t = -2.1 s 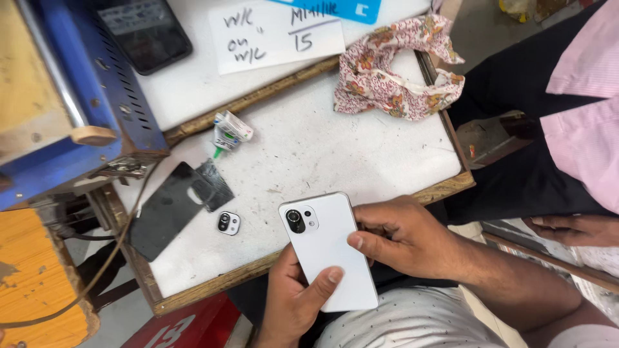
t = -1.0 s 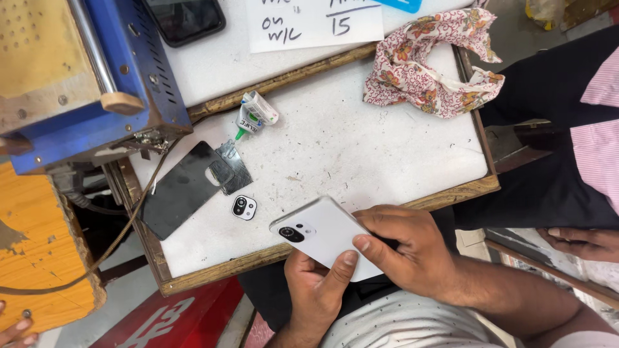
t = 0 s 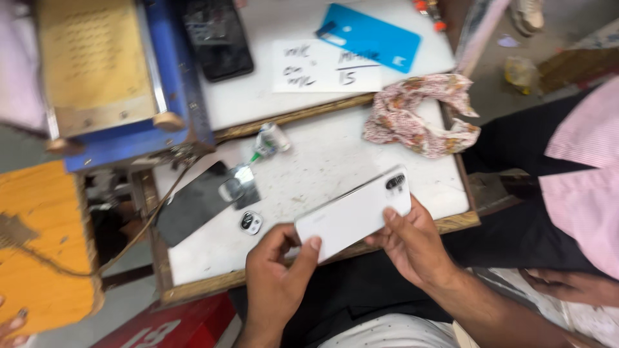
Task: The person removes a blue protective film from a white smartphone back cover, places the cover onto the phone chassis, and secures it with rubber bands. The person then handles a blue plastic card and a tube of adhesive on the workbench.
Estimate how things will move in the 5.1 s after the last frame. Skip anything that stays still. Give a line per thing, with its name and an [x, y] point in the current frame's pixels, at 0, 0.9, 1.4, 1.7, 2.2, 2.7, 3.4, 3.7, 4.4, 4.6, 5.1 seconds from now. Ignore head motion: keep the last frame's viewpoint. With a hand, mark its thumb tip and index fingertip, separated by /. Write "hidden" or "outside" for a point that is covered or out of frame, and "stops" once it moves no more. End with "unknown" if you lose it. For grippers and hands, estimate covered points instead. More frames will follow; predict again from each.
white smartphone: [353, 215] [342, 266] [344, 262] [303, 265] [315, 270] [336, 282] [318, 282] [331, 253] [333, 216] [337, 216] [318, 221]
floral cloth: [414, 121] [414, 121] [414, 121] [414, 121] [412, 108] [435, 25] [406, 104] stops
left hand: [317, 241]/[312, 243] [333, 257]/[328, 262] [333, 262]/[334, 263] [297, 261]/[305, 249] [307, 264]/[315, 255] [325, 283]/[330, 276] [309, 283]/[315, 272] [324, 264]/[317, 265] [332, 187]/[325, 190] [330, 187]/[323, 186] [299, 221]/[294, 215]
right hand: [386, 212]/[375, 199] [358, 257]/[346, 247] [450, 194]/[448, 170] unknown

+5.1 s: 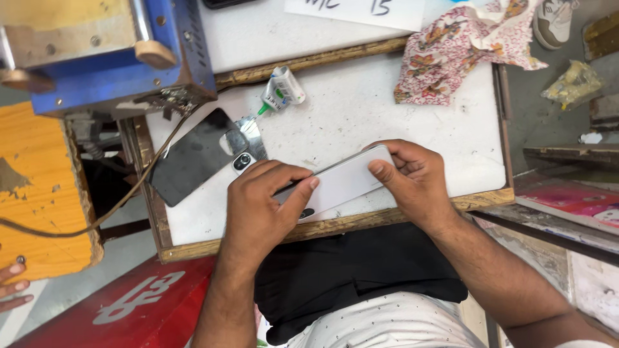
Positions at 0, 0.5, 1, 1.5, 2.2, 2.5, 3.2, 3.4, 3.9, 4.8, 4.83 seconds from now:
white smartphone: [335, 184] [342, 187] [346, 183] [345, 192] [321, 193] [325, 187] [326, 211] [323, 211] [352, 184] stops
left hand: [314, 182]/[308, 175] [327, 166]/[305, 183] [341, 186]/[332, 174] [342, 188]/[341, 182] [318, 189]/[319, 171] [312, 184]/[319, 162] [334, 221]/[326, 204] [328, 222]/[319, 206] [348, 194]/[337, 178] [336, 187]/[327, 183] [335, 188]/[326, 184]
right hand: [375, 165]/[367, 155] [379, 168]/[371, 158] [371, 177]/[363, 148] [395, 170]/[380, 163] [428, 174]/[411, 197] [377, 220]/[372, 205] [359, 230]/[360, 204] [346, 233]/[353, 205] [372, 193]/[366, 173] [395, 178]/[383, 152] [395, 177]/[383, 152]

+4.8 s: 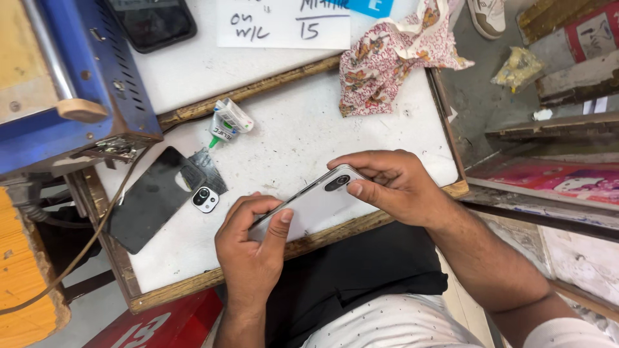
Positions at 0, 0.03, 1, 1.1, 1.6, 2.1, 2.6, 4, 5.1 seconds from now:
white smartphone: [309, 205] [308, 205] [316, 215] [317, 217] [322, 216] [325, 184] [325, 200] [279, 199] [308, 188]
left hand: [292, 209]/[283, 206] [290, 210]/[282, 207] [288, 226]/[291, 225] [290, 228]/[292, 228] [295, 226]/[296, 228] [250, 228]/[269, 239] [298, 217]/[295, 205] [277, 211]/[291, 194] [310, 216]/[320, 210]
right hand: [349, 189]/[333, 164] [349, 188]/[334, 165] [352, 193]/[334, 171] [355, 195]/[335, 174] [355, 187]/[333, 168] [343, 187]/[326, 183] [346, 201]/[330, 193] [308, 220]/[301, 197] [332, 177]/[319, 191]

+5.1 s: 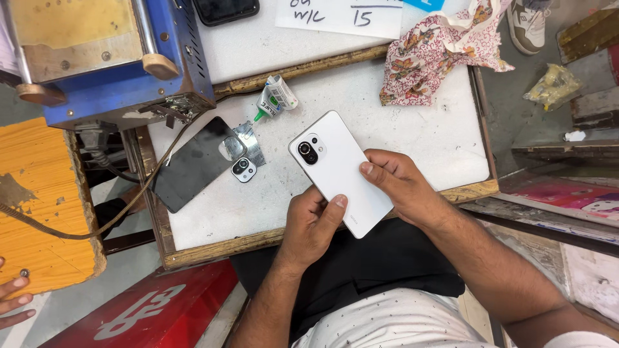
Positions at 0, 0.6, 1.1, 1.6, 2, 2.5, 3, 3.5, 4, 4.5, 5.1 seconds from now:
white smartphone: [341, 174] [336, 175] [327, 173] [333, 212] [288, 177] [295, 177] [324, 213] [351, 265] [341, 239] [357, 242] [354, 275]
yellow rubber band: hidden hidden hidden hidden hidden hidden [350, 175] [337, 182] [343, 191] [357, 196] [369, 209]
left hand: [341, 198]/[350, 197] [342, 195]/[345, 189] [324, 191]/[310, 168] [325, 221]/[315, 205] [291, 183]/[293, 169] [291, 185]/[289, 168] [315, 212]/[325, 182] [337, 268]/[355, 241] [328, 238]/[342, 206] [345, 245]/[358, 216] [342, 274]/[352, 246]
right hand: [366, 165]/[350, 179] [362, 171]/[349, 180] [360, 181]/[348, 165] [357, 213]/[338, 195] outside outside [357, 168]/[349, 173] [358, 184]/[354, 188] [358, 184]/[353, 188] [369, 192]/[365, 194] [427, 181]/[396, 204]

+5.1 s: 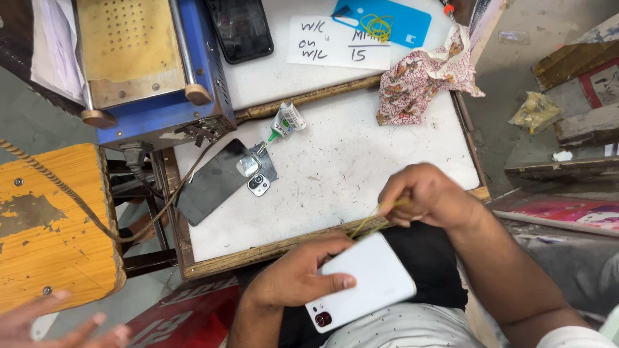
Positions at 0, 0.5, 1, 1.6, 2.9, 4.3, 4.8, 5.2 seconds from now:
white smartphone: [361, 282] [304, 206] [352, 196] [332, 197] [300, 190] [328, 211] [356, 226] [367, 232]
yellow rubber band: [372, 218] [353, 202] [352, 211] [333, 182] [300, 185] [329, 205] [358, 219] [368, 229]
left hand: [350, 280]/[358, 256] [300, 207]/[296, 192] [354, 216]/[340, 198] [331, 206]/[324, 190] [343, 192]/[268, 165] [308, 234]/[294, 224] [346, 231]/[341, 220] [357, 240]/[351, 228]
right hand: [421, 189]/[396, 212] [394, 221]/[393, 240] [338, 230]/[355, 188] [358, 203]/[369, 204] [351, 228]/[349, 220] [371, 193]/[364, 156] [376, 206]/[362, 187] [371, 211]/[362, 203]

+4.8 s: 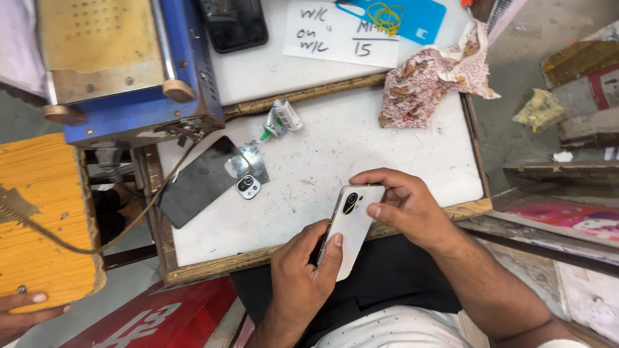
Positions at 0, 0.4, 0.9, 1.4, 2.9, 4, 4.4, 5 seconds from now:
white smartphone: [350, 230] [362, 237] [343, 239] [346, 240] [347, 230] [352, 238] [354, 246] [343, 236]
yellow rubber band: [352, 222] [363, 233] [347, 226] [349, 226] [344, 201] [353, 234] [354, 243] [345, 234]
left hand: [340, 237]/[334, 223] [351, 246]/[344, 233] [320, 221]/[323, 203] [325, 225]/[322, 205] [295, 223]/[324, 217] [327, 224]/[339, 219] [334, 224]/[339, 228] [317, 219]/[322, 200]
right hand: [372, 208]/[357, 186] [366, 214]/[357, 204] [371, 195]/[349, 170] [373, 199]/[364, 171] [371, 210]/[358, 179] [372, 206]/[358, 184] [357, 214]/[350, 198] [360, 197]/[344, 181]

